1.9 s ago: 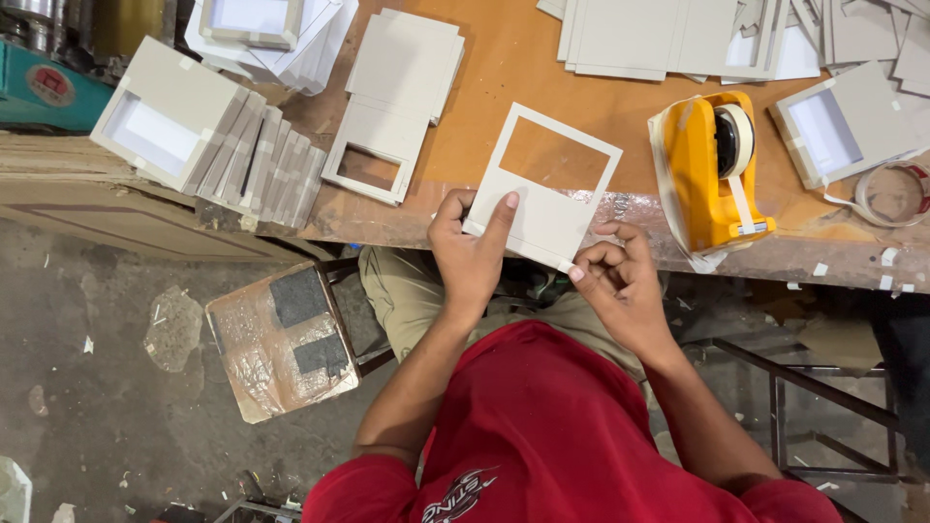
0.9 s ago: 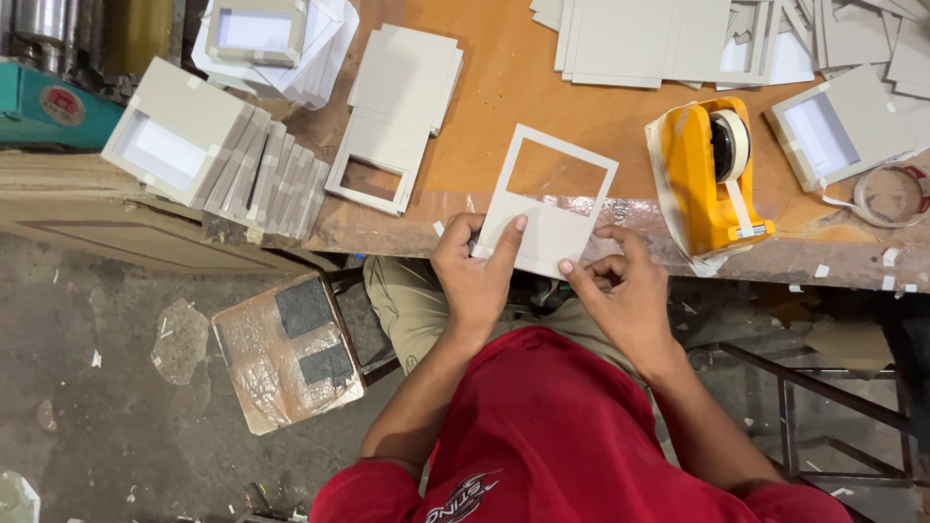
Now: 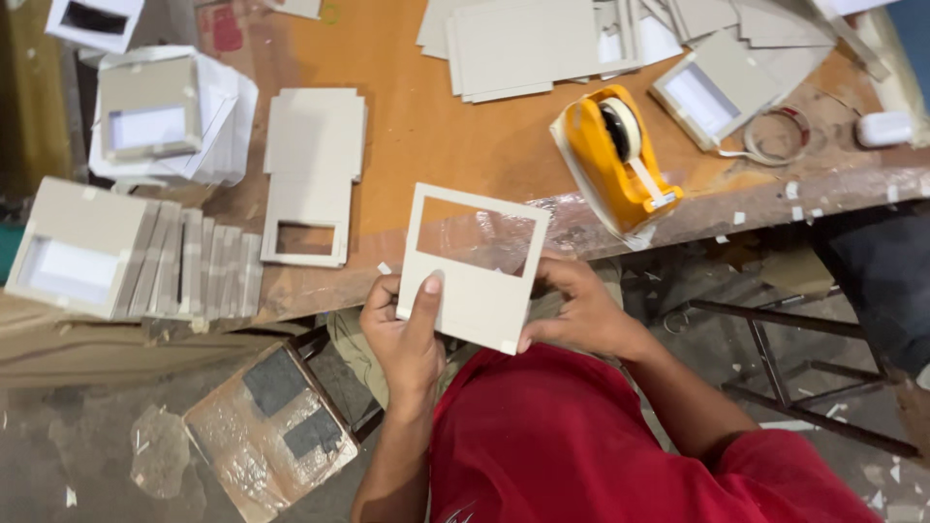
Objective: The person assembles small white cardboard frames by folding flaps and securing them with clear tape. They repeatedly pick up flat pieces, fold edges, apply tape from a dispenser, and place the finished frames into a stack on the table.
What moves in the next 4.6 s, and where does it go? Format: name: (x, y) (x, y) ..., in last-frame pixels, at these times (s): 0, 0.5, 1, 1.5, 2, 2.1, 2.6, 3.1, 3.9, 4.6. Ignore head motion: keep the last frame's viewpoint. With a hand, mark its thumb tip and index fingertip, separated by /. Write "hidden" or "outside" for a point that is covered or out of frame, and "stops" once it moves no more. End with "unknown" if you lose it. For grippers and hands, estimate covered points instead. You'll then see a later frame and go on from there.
white cardboard box frame with window: (472, 266) (460, 265) (473, 225) (465, 229) (463, 237) (461, 237) (467, 220) (445, 212) stops
small piece of tape: (509, 347) (481, 348) hidden hidden hidden hidden hidden hidden hidden hidden
small piece of tape: hidden hidden hidden hidden hidden hidden hidden hidden (658, 206) (582, 252)
left hand: (430, 281)/(422, 287) (419, 272)/(416, 278) (403, 242)/(388, 219) (463, 269)/(438, 238) (457, 270)/(427, 239) (456, 275)/(421, 241) (477, 267)/(485, 252) (458, 259)/(462, 243) (455, 257)/(459, 244) (474, 262)/(470, 245)
right hand: (519, 336)/(515, 289) (515, 345)/(510, 300) (500, 269)/(494, 246) (558, 201)/(546, 200) (545, 242)/(548, 223) (600, 228)/(616, 208) (657, 188)/(660, 182) (666, 194)/(705, 177) (668, 219)/(705, 208) (590, 257)/(606, 253)

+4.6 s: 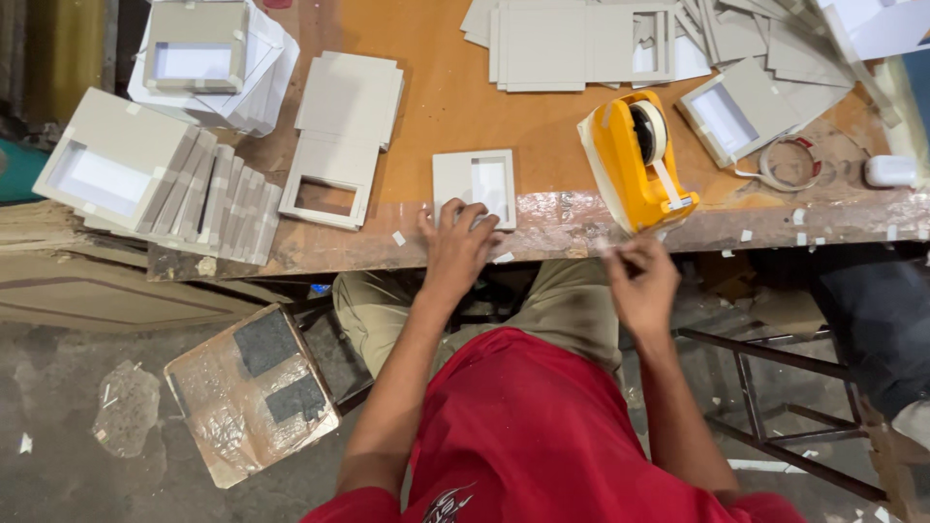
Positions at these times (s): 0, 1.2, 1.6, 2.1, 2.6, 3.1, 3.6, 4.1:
white cardboard box frame with window: (474, 190) (478, 173) (479, 175) (480, 179) (484, 184) (491, 200) (526, 257) (463, 174)
small piece of tape: (602, 245) (519, 204) (513, 203) (512, 204) (514, 211) (521, 231) hidden hidden
left hand: (496, 239)/(495, 222) (501, 213)/(499, 203) (502, 213)/(498, 205) (504, 218)/(501, 209) (496, 227)/(476, 139) (505, 252)/(464, 159) (530, 322)/(498, 207) (448, 199)/(490, 158)
right hand: (609, 252)/(625, 249) (523, 203)/(539, 193) (516, 203)/(536, 197) (513, 204)/(537, 202) (516, 211)/(540, 201) (525, 231)/(523, 228) (557, 234)/(558, 214) (560, 235)/(563, 221)

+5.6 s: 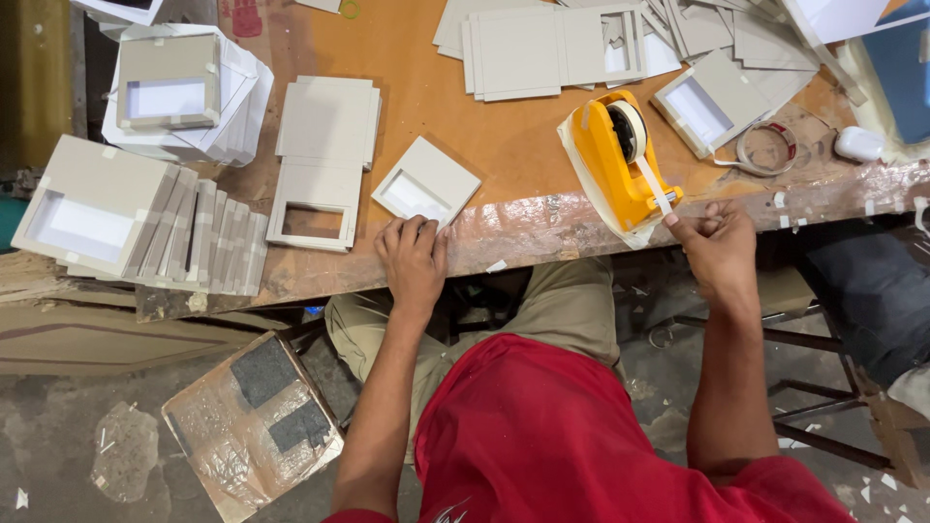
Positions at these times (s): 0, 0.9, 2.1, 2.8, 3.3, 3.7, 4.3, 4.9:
white cardboard box frame with window: (426, 186) (420, 191) (419, 188) (428, 187) (429, 207) (442, 241) (522, 327) (457, 235)
small piece of tape: (666, 208) (473, 222) (451, 211) (456, 216) (464, 231) (489, 265) hidden hidden
left hand: (446, 233)/(434, 225) (450, 226)/(438, 217) (445, 223)/(439, 218) (443, 234)/(402, 160) (454, 248)/(390, 186) (484, 296)/(386, 242) (494, 394)/(509, 316) (440, 239)/(424, 214)
right hand: (671, 217)/(701, 215) (478, 224)/(494, 215) (454, 208)/(477, 206) (461, 212)/(478, 206) (466, 234)/(468, 219) (502, 273)/(499, 223) (598, 261)/(535, 242) (487, 284)/(491, 261)

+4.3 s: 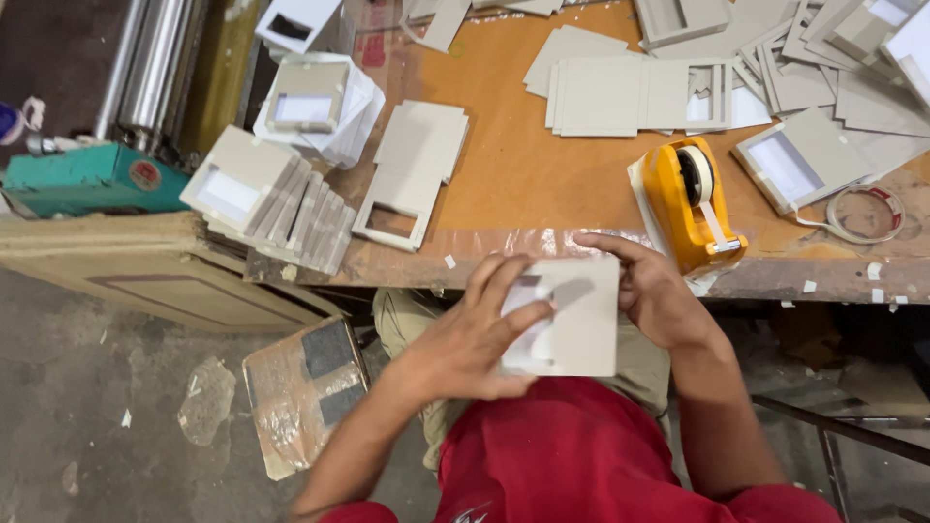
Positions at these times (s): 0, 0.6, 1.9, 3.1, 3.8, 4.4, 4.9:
white cardboard box frame with window: (559, 317) (517, 242) (558, 202) (561, 213) (560, 215) (560, 227) (566, 256)
small piece of tape: hidden hidden (733, 266) (567, 247) (567, 252) (569, 260) (566, 288)
left hand: (524, 379)/(549, 301) (501, 243)/(490, 221) (565, 242)/(540, 179) (562, 256)/(548, 190) (556, 264)/(550, 189) (561, 269)/(532, 193) (558, 308)/(531, 224)
right hand: (640, 266)/(585, 244) (536, 289)/(544, 270) (740, 274)/(775, 276) (572, 249)/(590, 262) (572, 256)/(591, 269) (570, 264)/(572, 258) (577, 283)/(580, 266)

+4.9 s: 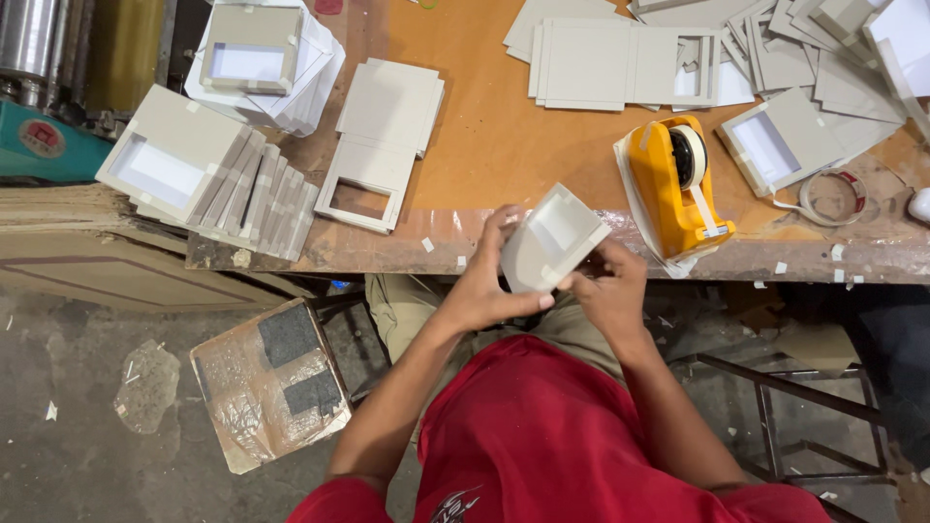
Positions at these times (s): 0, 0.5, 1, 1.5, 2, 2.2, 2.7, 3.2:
white cardboard box frame with window: (552, 241) (544, 256) (540, 246) (542, 250) (560, 287) (567, 302) (572, 300) (582, 319)
left hand: (546, 302)/(514, 206) (522, 327)/(517, 224) (522, 321)/(518, 213) (533, 326)/(514, 221) (539, 360)/(531, 257) (534, 371)/(544, 276) (549, 367)/(545, 315) (574, 365)/(581, 332)
right hand: (562, 269)/(566, 251) (601, 261)/(589, 241) (588, 265)/(581, 235) (578, 278)/(585, 245) (591, 312)/(612, 274) (599, 332)/(617, 290) (574, 349)/(605, 308) (574, 358)/(606, 323)

